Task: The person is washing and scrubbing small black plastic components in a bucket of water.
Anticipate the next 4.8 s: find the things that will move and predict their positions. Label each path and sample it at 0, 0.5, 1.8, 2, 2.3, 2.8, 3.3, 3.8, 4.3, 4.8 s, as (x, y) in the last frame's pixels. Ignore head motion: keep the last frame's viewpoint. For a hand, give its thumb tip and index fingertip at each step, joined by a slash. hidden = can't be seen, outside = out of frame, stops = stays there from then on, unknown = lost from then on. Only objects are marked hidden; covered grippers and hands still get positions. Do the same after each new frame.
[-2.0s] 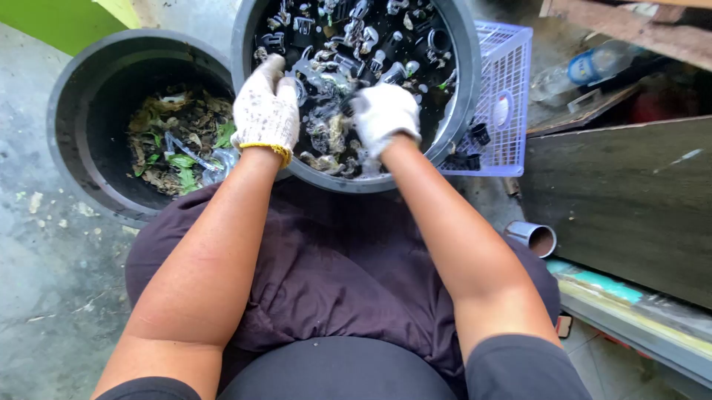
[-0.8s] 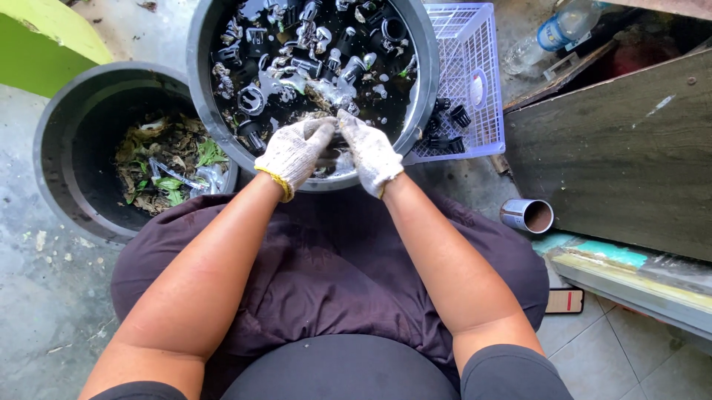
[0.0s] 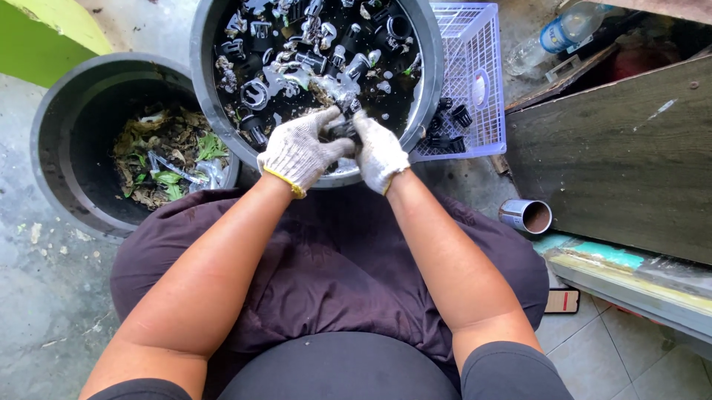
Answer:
black plastic net cup: (340, 130) (346, 137) (336, 135) (342, 131) (340, 123) (333, 120) (335, 121) (346, 115) (358, 109) (345, 116)
left hand: (350, 144)/(334, 110) (336, 117)/(341, 125) (347, 148)/(346, 119) (346, 139)/(346, 115) (335, 140)/(336, 96) (339, 124)/(327, 106) (306, 102)/(309, 108) (302, 102)/(297, 90) (350, 139)/(342, 93) (343, 127)/(344, 96)
right hand: (357, 115)/(343, 121) (358, 114)/(346, 122) (353, 121)/(340, 120) (356, 121)/(344, 113) (385, 101)/(368, 107) (343, 133)/(345, 123) (344, 131)/(351, 129) (390, 133)/(397, 133) (377, 107)/(367, 106) (359, 114)/(351, 113)

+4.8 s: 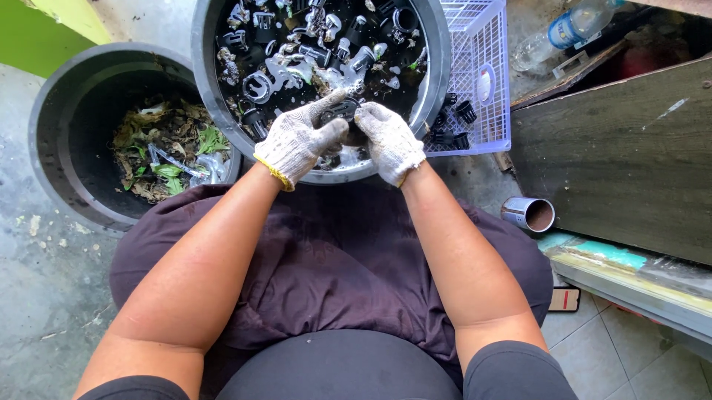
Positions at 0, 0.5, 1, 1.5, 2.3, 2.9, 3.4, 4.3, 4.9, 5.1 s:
black plastic net cup: (346, 114) (346, 105) (337, 126) (331, 113) (329, 114) (349, 109) hidden hidden hidden hidden
black plastic net cup: hidden hidden hidden hidden hidden hidden hidden hidden (363, 72) (365, 100)
left hand: (345, 126)/(345, 94) (335, 111)/(337, 93) (342, 138)/(343, 112) (315, 93)/(325, 107) (300, 88)/(305, 90) (328, 106)/(331, 98) (308, 103)/(299, 80) (292, 104)/(277, 86) (308, 103)/(302, 85) (331, 99)/(335, 99)
right hand: (359, 113)/(352, 111) (356, 114)/(355, 113) (354, 114)/(358, 119) (342, 127)/(346, 119) (341, 127)/(345, 121) (361, 114)/(353, 114) (479, 94)/(478, 111) (357, 58)/(370, 51) (373, 74)/(372, 79) (375, 103)/(374, 103)

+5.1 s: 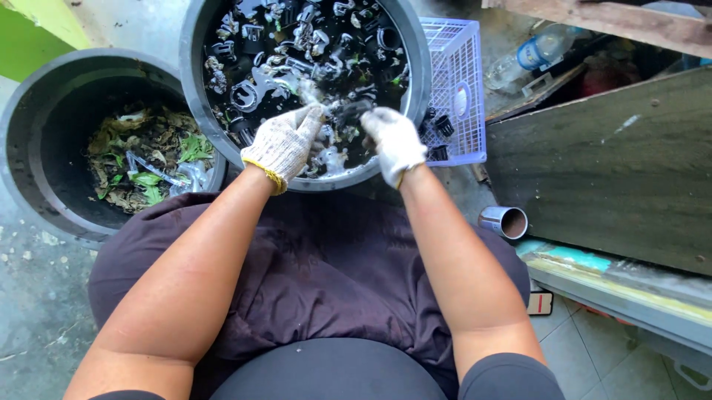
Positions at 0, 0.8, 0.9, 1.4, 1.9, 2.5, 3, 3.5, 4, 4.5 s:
black plastic net cup: (353, 113) (328, 140) (330, 147) (322, 148) (330, 152) (335, 139) (322, 130) (335, 136) (334, 130) (322, 129)
left hand: (321, 113)/(324, 112) (335, 146)/(329, 127) (328, 141)/(333, 135) (335, 155)/(331, 134) (330, 144)/(336, 140) (335, 151)/(332, 128) (326, 145)/(318, 117) (322, 120)/(332, 122) (314, 117)/(324, 120) (327, 140)/(318, 118)
right hand: (363, 117)/(361, 117) (334, 136)/(325, 127) (335, 136)/(326, 125) (335, 138)/(323, 135) (334, 134)/(323, 131) (361, 112)/(342, 137) (336, 129)/(336, 129) (344, 131)/(340, 134) (350, 124)/(345, 126) (367, 97)/(360, 120)

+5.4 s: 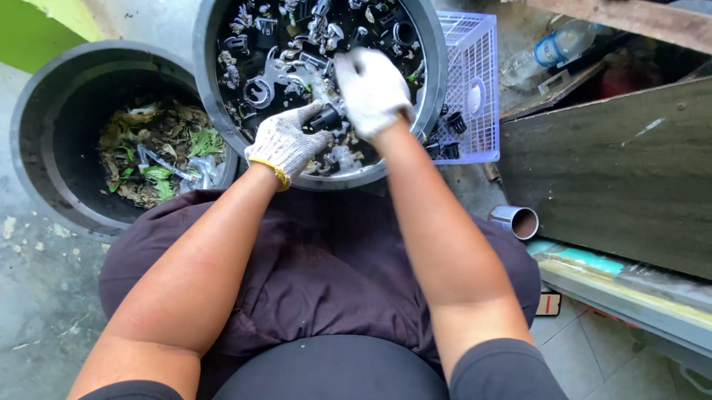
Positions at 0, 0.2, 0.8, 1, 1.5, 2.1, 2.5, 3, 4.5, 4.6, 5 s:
black plastic net cup: (325, 119) (329, 124) (345, 115) (449, 100) (458, 142) hidden hidden hidden hidden hidden hidden
black plastic net cup: hidden hidden hidden hidden hidden hidden (354, 29) (352, 120) hidden hidden (341, 126)
left hand: (330, 137)/(319, 106) (336, 140)/(326, 111) (308, 107)/(311, 102) (283, 113)/(291, 84) (291, 106)/(278, 80) (287, 101)/(274, 77) (290, 102)/(280, 79) (335, 112)/(343, 109) (340, 122)/(335, 108) (342, 131)/(338, 116) (358, 140)/(349, 108)
right hand: (335, 60)/(341, 71) (339, 135)/(342, 134) (358, 125)/(364, 120) (452, 106)/(458, 108) (365, 101)/(378, 84) (346, 44)/(349, 29) (371, 31)/(368, 30) (357, 114)/(346, 105) (344, 121)/(334, 115) (346, 120)/(334, 116) (357, 112)/(345, 112)

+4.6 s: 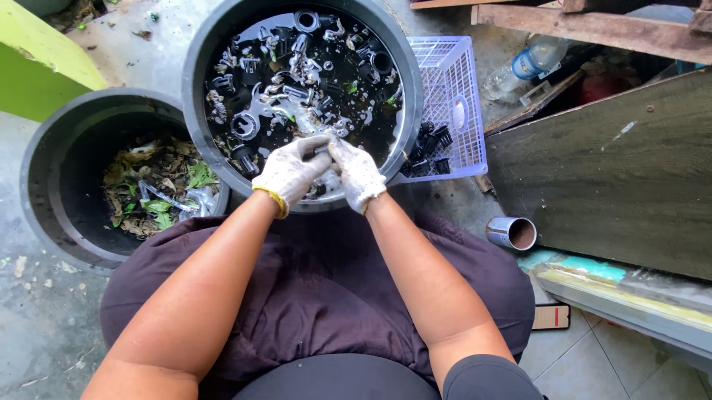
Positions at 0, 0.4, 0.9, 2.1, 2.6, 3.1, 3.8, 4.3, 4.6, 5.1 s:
black plastic net cup: hidden (326, 150) (334, 149) (317, 140) (329, 143) (376, 117) hidden hidden hidden hidden
left hand: (327, 155)/(324, 141) (340, 162)/(331, 133) (321, 133)/(331, 133) (301, 123)/(299, 128) (312, 128)/(321, 129) (288, 128)/(289, 115) (276, 117)/(255, 99) (273, 126)/(254, 109) (277, 127)/(258, 109) (318, 147)/(294, 107)
right hand: (332, 144)/(322, 140) (342, 136)/(330, 136) (341, 129)/(322, 138) (325, 149)/(327, 149) (342, 145)/(335, 147) (381, 122)/(382, 122) (396, 119)/(403, 113) (311, 112)/(336, 93) (323, 108)/(344, 95) (338, 149)/(325, 124)

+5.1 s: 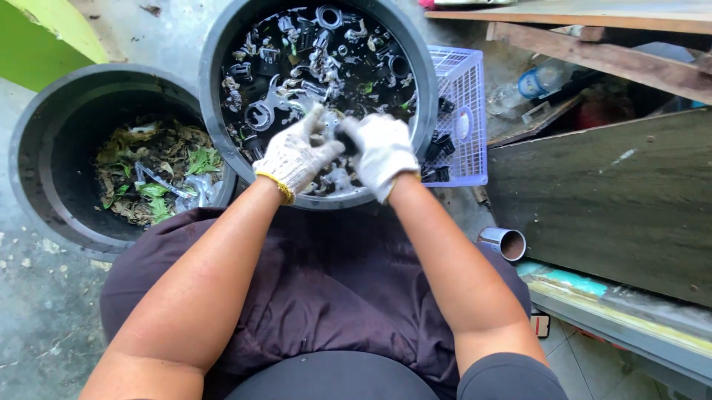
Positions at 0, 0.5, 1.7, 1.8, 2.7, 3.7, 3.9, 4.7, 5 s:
black plastic net cup: (346, 138) (344, 143) (360, 136) (359, 136) (354, 143) (341, 148) (341, 154) (356, 161) (347, 159)
left hand: (341, 148)/(319, 107) (349, 158)/(345, 128) (185, 140)/(154, 117) (177, 127)/(157, 117) (337, 127)/(340, 152) (351, 159)/(354, 136) (357, 158)/(355, 138) (354, 146)/(355, 153) (348, 148)/(353, 141)
right hand: (358, 152)/(347, 127) (361, 141)/(347, 138) (365, 141)/(366, 134) (365, 146)/(375, 145) (368, 142)/(367, 125) (358, 143)/(344, 141) (357, 147)/(346, 143) (368, 141)/(353, 141) (355, 146)/(344, 144)

